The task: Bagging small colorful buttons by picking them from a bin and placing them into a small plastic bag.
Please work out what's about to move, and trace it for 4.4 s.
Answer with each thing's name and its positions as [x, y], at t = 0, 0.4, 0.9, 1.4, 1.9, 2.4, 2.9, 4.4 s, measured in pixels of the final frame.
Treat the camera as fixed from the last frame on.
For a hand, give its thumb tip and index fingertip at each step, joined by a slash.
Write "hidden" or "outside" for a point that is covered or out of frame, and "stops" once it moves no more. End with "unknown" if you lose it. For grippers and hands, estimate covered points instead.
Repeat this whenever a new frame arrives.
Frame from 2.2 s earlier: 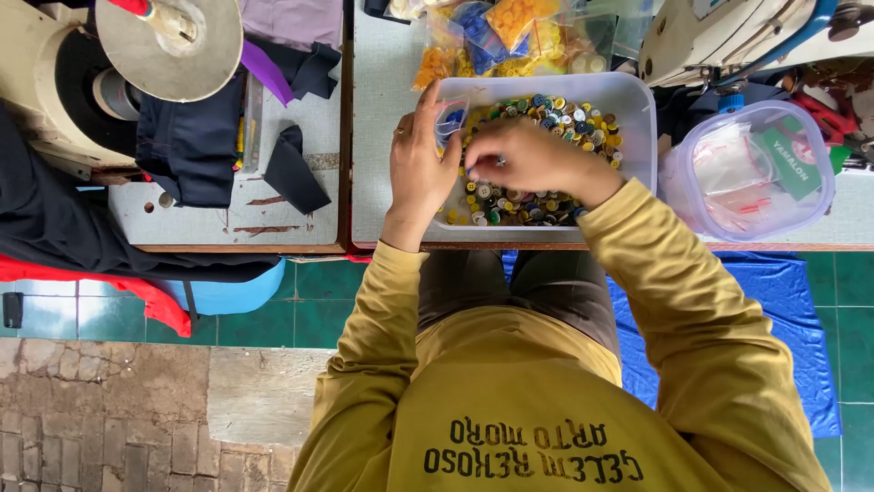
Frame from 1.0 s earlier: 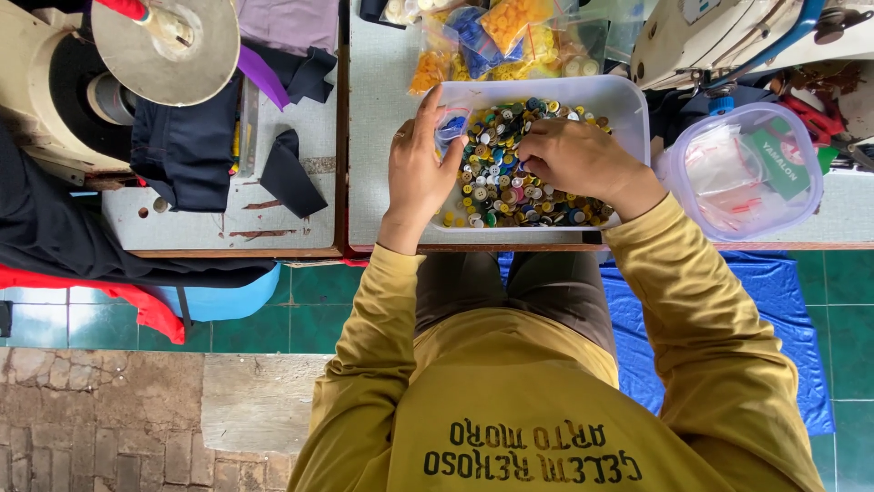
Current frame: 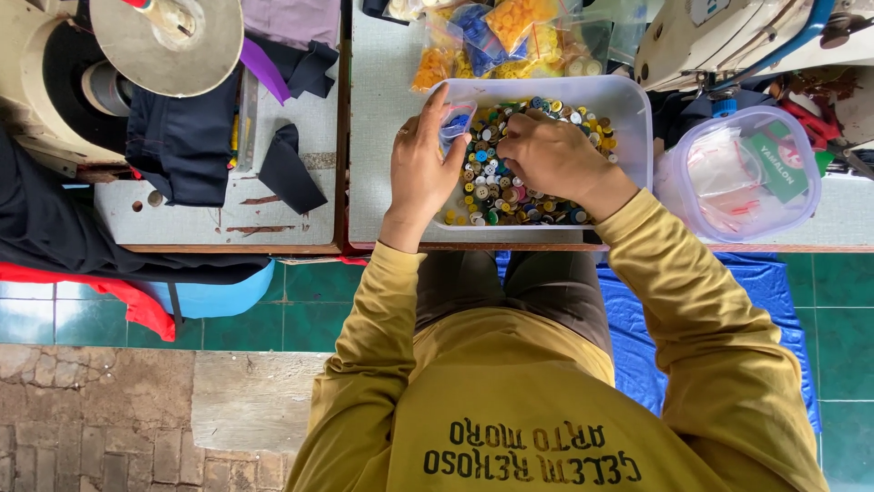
right hand: [506, 160]/[509, 157] [521, 135]/[512, 137] [512, 127]/[497, 138] [543, 150]/[535, 156] [528, 170]/[525, 169] [533, 139]/[526, 145] [528, 146]/[519, 155] [508, 167]/[513, 163]

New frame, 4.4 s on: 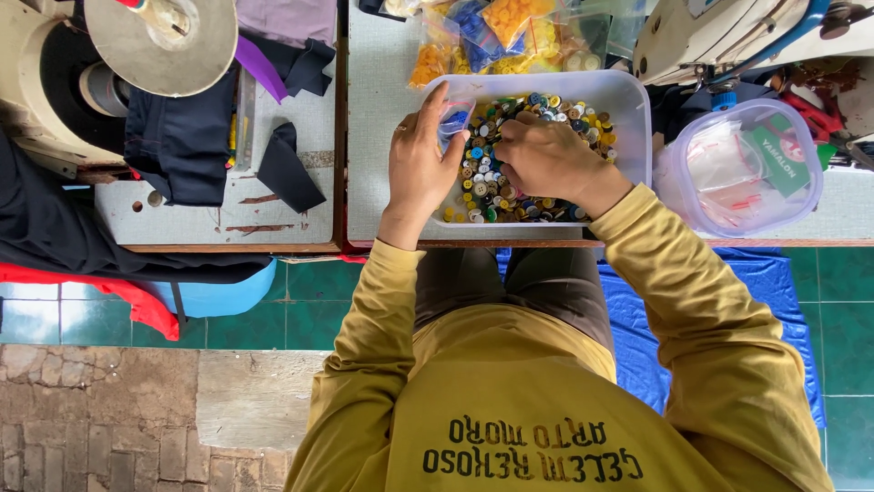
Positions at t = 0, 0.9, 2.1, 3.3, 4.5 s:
small zip bag of blue buttons: [455, 119] [457, 122] [457, 119] [505, 126] [509, 112]
left hand: [464, 131]/[443, 85] [469, 134]/[448, 88] [467, 131]/[444, 85] [523, 151]/[511, 106] [512, 134]/[502, 64]
right hand: [507, 163]/[512, 160] [472, 116]/[467, 111] [494, 143]/[497, 143] [507, 140]/[502, 116] [522, 132]/[513, 113]

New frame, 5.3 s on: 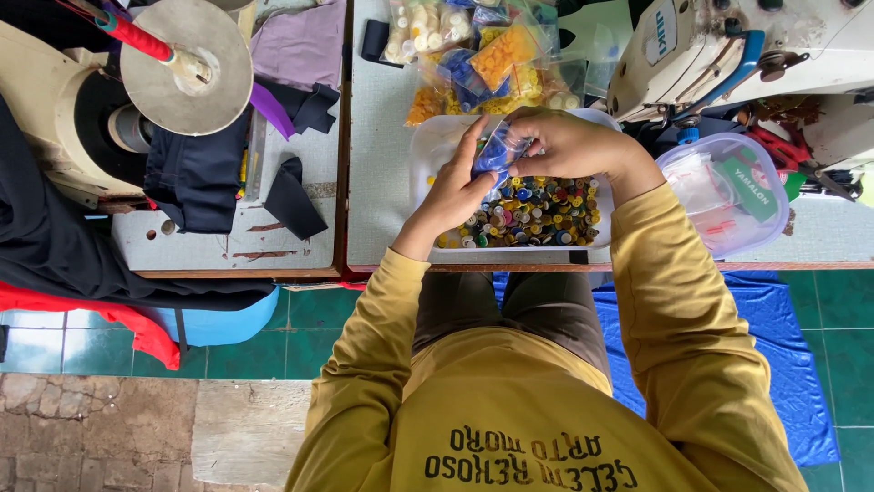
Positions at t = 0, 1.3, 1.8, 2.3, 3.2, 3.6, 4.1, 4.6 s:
small zip bag of blue buttons: [496, 153] [487, 164] [486, 165] [476, 158] [470, 158] [472, 157] [489, 157] [485, 160]
left hand: [497, 172]/[489, 107] [503, 159]/[504, 149] [506, 165]/[503, 157] [496, 161]/[493, 152] [491, 154]/[488, 143] [491, 152]/[487, 144] [484, 151]/[465, 114] [479, 147]/[487, 141]
right hand: [509, 172]/[507, 156] [491, 168]/[498, 156] [500, 165]/[496, 165] [490, 148]/[493, 150] [490, 150]/[484, 146] [530, 129]/[523, 119] [510, 136]/[499, 136] [503, 147]/[505, 140]

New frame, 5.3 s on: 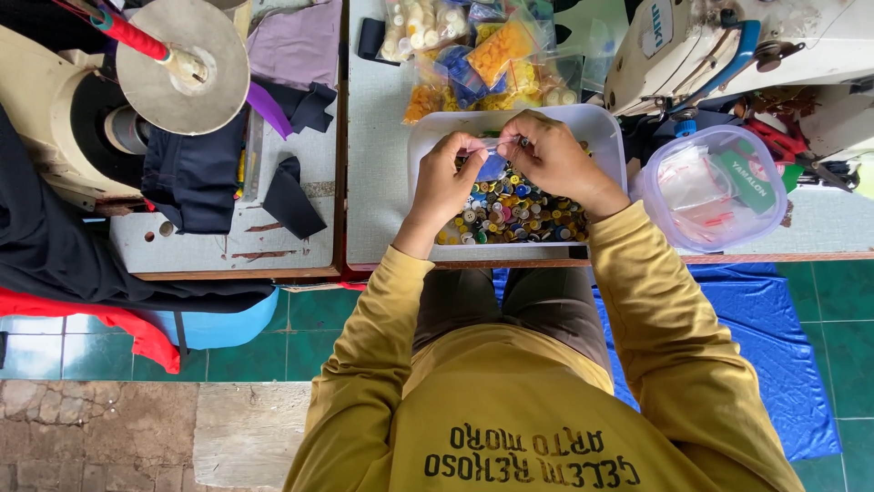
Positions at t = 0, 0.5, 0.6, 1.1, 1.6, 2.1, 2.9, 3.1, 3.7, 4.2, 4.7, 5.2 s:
small zip bag of blue buttons: [489, 161] [490, 163] [489, 155] [473, 142] [477, 146] [462, 115] [455, 89] [460, 84] [487, 61] stops
small zip bag of orange buttons: [501, 51] [501, 51] [501, 51] [501, 51] [501, 51] [499, 48] [512, 38] [521, 47] stops
left hand: [484, 151]/[481, 148] [490, 151]/[490, 153] [476, 143]/[481, 147] [480, 133]/[472, 122] [480, 139]/[479, 132] [468, 138]/[466, 122] [460, 113]/[458, 101] [463, 107]/[462, 93] [474, 153]/[470, 129] [485, 168]/[482, 142] [483, 174]/[480, 148] [474, 168]/[475, 141]
right hand: [500, 144]/[503, 141] [498, 153]/[499, 144] [491, 161]/[490, 137] [484, 168]/[489, 156] [486, 160]/[490, 149] [512, 84]/[506, 63] [523, 51]/[516, 35] [493, 71]/[490, 59] [505, 73]/[492, 60] [524, 159]/[512, 145] [660, 178]/[661, 167] [659, 200]/[692, 166]

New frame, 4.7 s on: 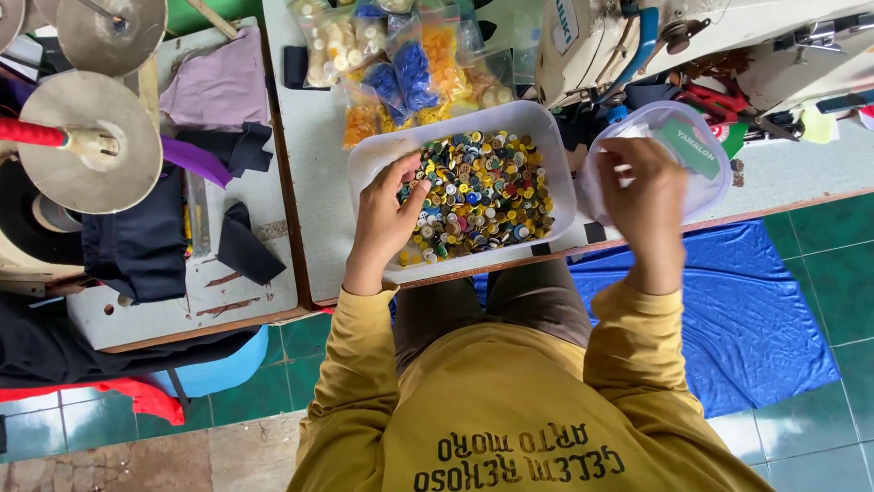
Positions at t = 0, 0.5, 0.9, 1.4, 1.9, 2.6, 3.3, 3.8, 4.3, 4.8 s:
small clear zip bag: hidden hidden hidden [659, 162] [467, 185] [441, 173] [442, 176] [437, 179] [430, 179] [428, 176]
left hand: [427, 183]/[419, 157] [416, 179]/[412, 151] [420, 180]/[415, 152] [421, 183]/[417, 154] [450, 211]/[414, 144] [446, 204]/[440, 154] [451, 207]/[441, 155] [453, 214]/[436, 147] [446, 197]/[431, 150] [443, 193]/[426, 150]
right hand: [601, 156]/[599, 145] [608, 174]/[634, 135] [625, 174]/[637, 131] [650, 144]/[679, 145] [464, 164]/[457, 148] [454, 143]/[435, 123] [454, 167]/[430, 125] [447, 179]/[425, 131] [443, 167]/[427, 127] [441, 167]/[412, 146]

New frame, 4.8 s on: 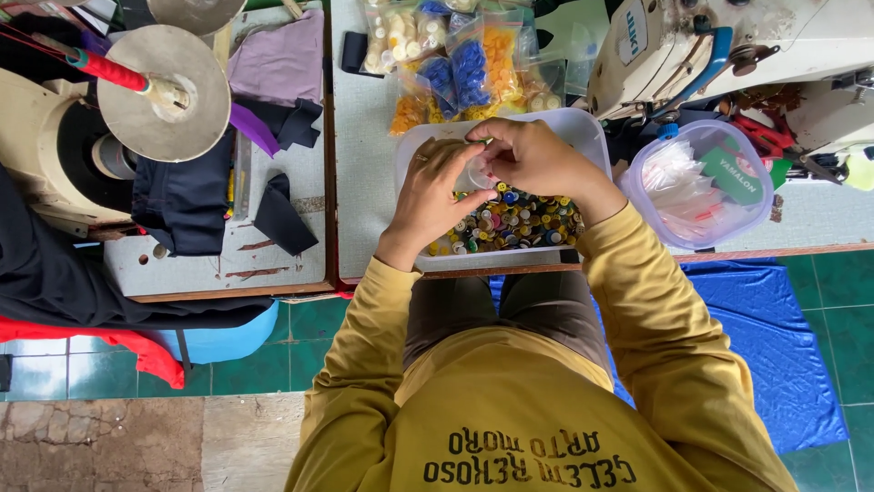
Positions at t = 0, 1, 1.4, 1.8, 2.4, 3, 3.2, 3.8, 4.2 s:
small clear zip bag: [479, 171] [462, 161] [443, 150] [441, 153] [450, 149] [446, 153] [446, 153] [449, 154] [453, 158]
left hand: [490, 191]/[483, 146] [481, 179]/[463, 133] [467, 162]/[437, 120] [465, 161]/[435, 121] [467, 168]/[447, 127] [468, 165]/[441, 124] [468, 165]/[442, 123] [468, 168]/[445, 126] [470, 171]/[453, 132]
right hand: [494, 164]/[469, 140] [492, 149]/[491, 148] [488, 156]/[478, 159] [482, 166]/[475, 168] [473, 125]/[463, 121] [486, 152]/[484, 158] [490, 151]/[489, 154] [492, 137]/[487, 137] [491, 127]/[480, 127]

